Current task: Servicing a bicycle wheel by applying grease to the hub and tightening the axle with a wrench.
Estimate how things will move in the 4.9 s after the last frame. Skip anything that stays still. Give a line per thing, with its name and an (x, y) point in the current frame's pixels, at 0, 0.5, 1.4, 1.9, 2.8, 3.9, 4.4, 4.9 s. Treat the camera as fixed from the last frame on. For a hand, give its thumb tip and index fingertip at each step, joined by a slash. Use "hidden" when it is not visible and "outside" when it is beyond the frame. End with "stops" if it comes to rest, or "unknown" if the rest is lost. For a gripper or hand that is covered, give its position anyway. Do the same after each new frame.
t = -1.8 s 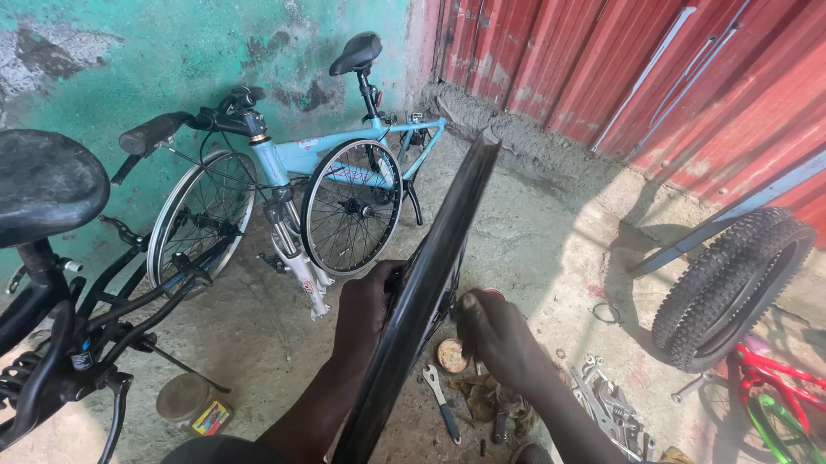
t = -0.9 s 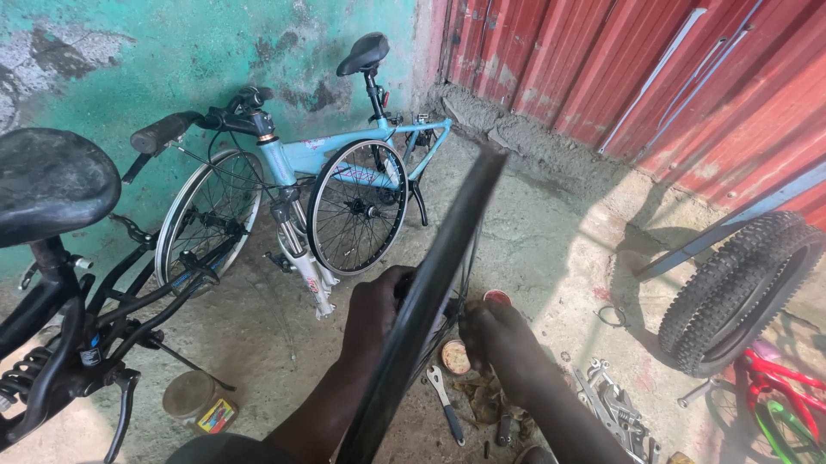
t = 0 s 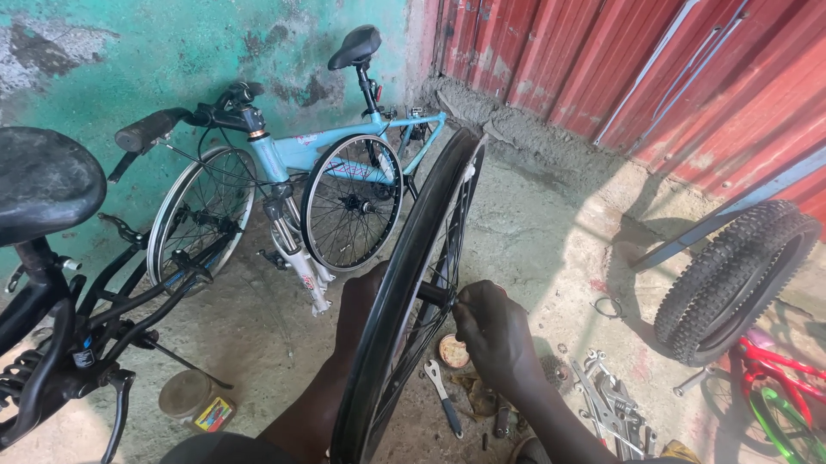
black spoked bicycle wheel without tire: (416, 294) (427, 272) (400, 292) (384, 296) (403, 312) (425, 317) (421, 311) (415, 310)
flat cone wrench with blue handle: (445, 398) (445, 398) (453, 348) (450, 339) (444, 321) (449, 321) (476, 324) (499, 351)
left hand: (396, 276)/(399, 260) (395, 300)/(403, 279) (390, 310)/(389, 310) (383, 312)/(383, 313) (392, 312)/(391, 314) (400, 323)/(401, 320) (399, 319)/(397, 319) (393, 320)/(396, 315)
right hand: (459, 307)/(462, 311) (459, 281)/(457, 278) (461, 382)/(464, 369) (459, 387)/(464, 383) (448, 335)/(446, 347) (449, 328)/(445, 353) (472, 325)/(477, 351) (487, 356)/(507, 375)

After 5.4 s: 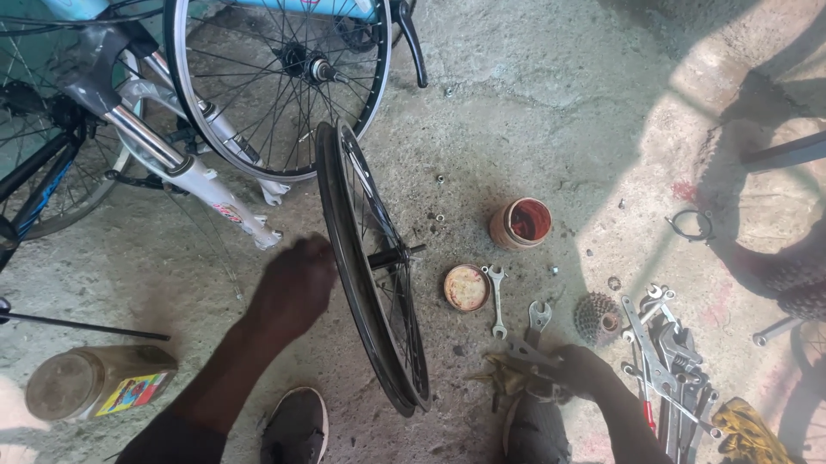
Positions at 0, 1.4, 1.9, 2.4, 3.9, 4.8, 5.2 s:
black spoked bicycle wheel without tire: (374, 264) (410, 278) (419, 281) (418, 278) (437, 286) stops
flat cone wrench with blue handle: (542, 362) (570, 368) stops
left hand: (327, 274)/(328, 268) (398, 311)/(406, 250) (412, 317)/(418, 256) (407, 310)/(409, 247) (437, 344)/(436, 266) stops
right hand: (540, 370)/(544, 373) (515, 282)/(517, 265) (509, 283)/(504, 269) (509, 369)/(521, 360) (478, 305)/(474, 284) (478, 300)/(475, 299) (487, 277)/(497, 319)

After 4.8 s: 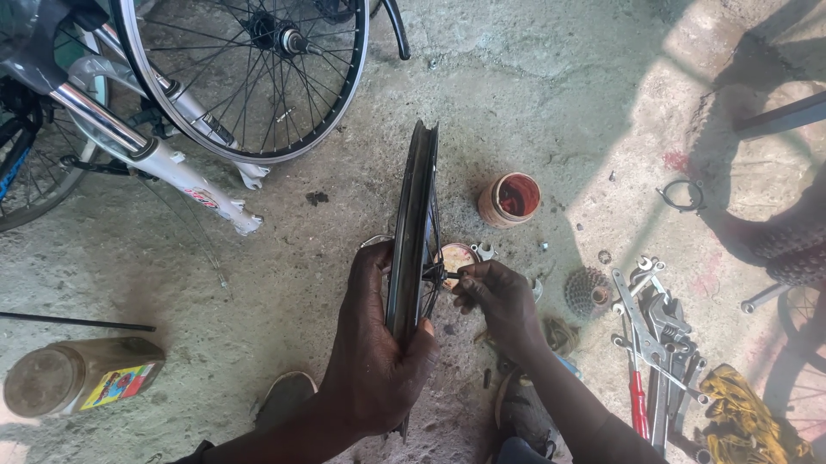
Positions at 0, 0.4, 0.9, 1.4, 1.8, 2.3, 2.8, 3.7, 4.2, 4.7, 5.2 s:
flat cone wrench with blue handle: (561, 362) (561, 362) (561, 362) (542, 333) (536, 323) (561, 323) stops
greasy brown rag: (552, 340) (552, 340) (552, 340) (516, 332) (543, 336) (566, 343) stops
left hand: (416, 331)/(411, 249) (416, 331)/(410, 247) (411, 326)/(411, 248) (411, 326)/(409, 243) (407, 323)/(409, 243) (411, 324)/(410, 242) (413, 328)/(413, 248) (408, 321)/(401, 242) (416, 329)/(409, 246) (423, 337)/(420, 252) (434, 337)/(436, 253)
right hand: (465, 282)/(462, 282) (473, 258)/(484, 301) (543, 327)/(577, 285) (537, 345)/(525, 337) (551, 325)/(563, 333) (463, 303)/(474, 259) (482, 274)/(465, 294) (461, 299)/(470, 256) (461, 293)/(474, 255) (460, 298)/(474, 258) (450, 308)/(466, 286)

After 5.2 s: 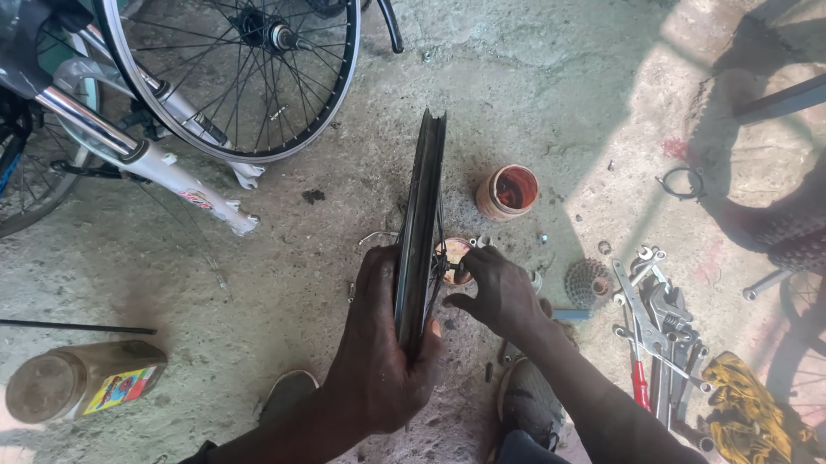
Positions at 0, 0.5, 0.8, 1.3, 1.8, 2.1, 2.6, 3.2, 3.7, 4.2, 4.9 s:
black spoked bicycle wheel without tire: (421, 263) (422, 266) (421, 265) (432, 264) (430, 267) (434, 266) (431, 266) (433, 261) stops
left hand: (432, 332)/(431, 248) (433, 332)/(435, 247) (430, 327)/(437, 246) (435, 334)/(439, 249) (429, 332)/(441, 250) (432, 334)/(440, 249) (430, 332)/(442, 250) (433, 336)/(441, 252) (437, 336)/(446, 255) stops
right hand: (450, 303)/(466, 281) (456, 291)/(464, 258) (454, 290)/(466, 260) (451, 304)/(463, 275) (450, 300)/(463, 260) (448, 302)/(461, 261) (454, 295)/(462, 252) (453, 304)/(464, 279) (452, 304)/(464, 278) (456, 306)/(468, 288) (456, 284)/(465, 264)

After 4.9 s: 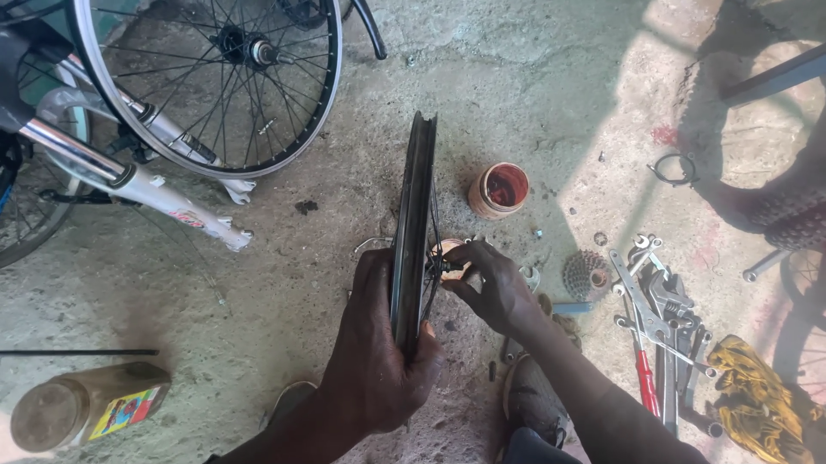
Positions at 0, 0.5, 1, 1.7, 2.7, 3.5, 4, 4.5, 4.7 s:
black spoked bicycle wheel without tire: (414, 264) (424, 261) (438, 259) (433, 266) (338, 252) (399, 237) (370, 234) (336, 233) (353, 237)
round grease jar lid: (452, 260) (452, 260) (452, 260) (452, 260) (452, 260) (452, 260) (452, 260) (468, 261) (506, 241)
left hand: (423, 338)/(425, 252) (441, 343)/(432, 250) (379, 263)/(383, 223) (372, 262)/(378, 255) (259, 296)/(272, 257) (380, 340)/(376, 322) (347, 329)/(341, 322) (300, 308)/(297, 287) (308, 308)/(303, 288)
right hand: (443, 284)/(452, 263) (447, 272)/(448, 278) (462, 273)/(447, 259) (462, 261)/(449, 283) (511, 288)/(514, 285) (458, 233)/(464, 270) (474, 247)/(465, 248) (477, 288)/(475, 276) (511, 277)/(522, 264)

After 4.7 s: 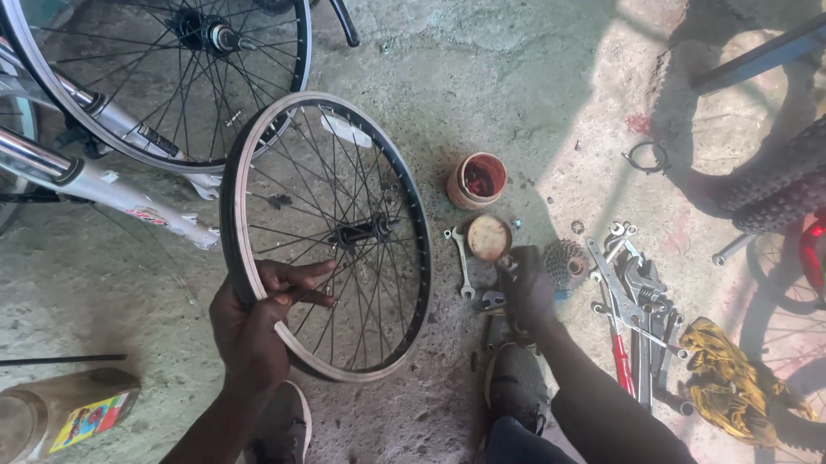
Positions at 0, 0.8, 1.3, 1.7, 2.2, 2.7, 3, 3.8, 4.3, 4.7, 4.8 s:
black spoked bicycle wheel without tire: (333, 236) (354, 283) stops
flat cone wrench with blue handle: (523, 299) (523, 309) (516, 262) (371, 296) (309, 291) (329, 301) (331, 296) (313, 292) (307, 290) stops
silver open-ended spanner: (462, 263) (462, 263) (462, 263) (462, 263) (462, 263) (455, 277) (461, 274) (312, 270) stops
left hand: (285, 309)/(279, 288) (301, 377)/(302, 366) (318, 363)/(304, 360) (358, 328)/(364, 330) (304, 307)/(306, 286) (332, 329)/(332, 296) (334, 322)/(337, 283) (318, 304)/(328, 277) stops
right hand: (495, 274)/(505, 260) (505, 316)/(498, 299) (533, 252)/(525, 257) (489, 269)/(489, 269) (471, 297)/(477, 286) (470, 298)/(475, 297) (483, 292)/(492, 290) (442, 273)/(432, 264) (396, 257)/(409, 263) (388, 255)/(403, 261) (388, 254)/(403, 260)

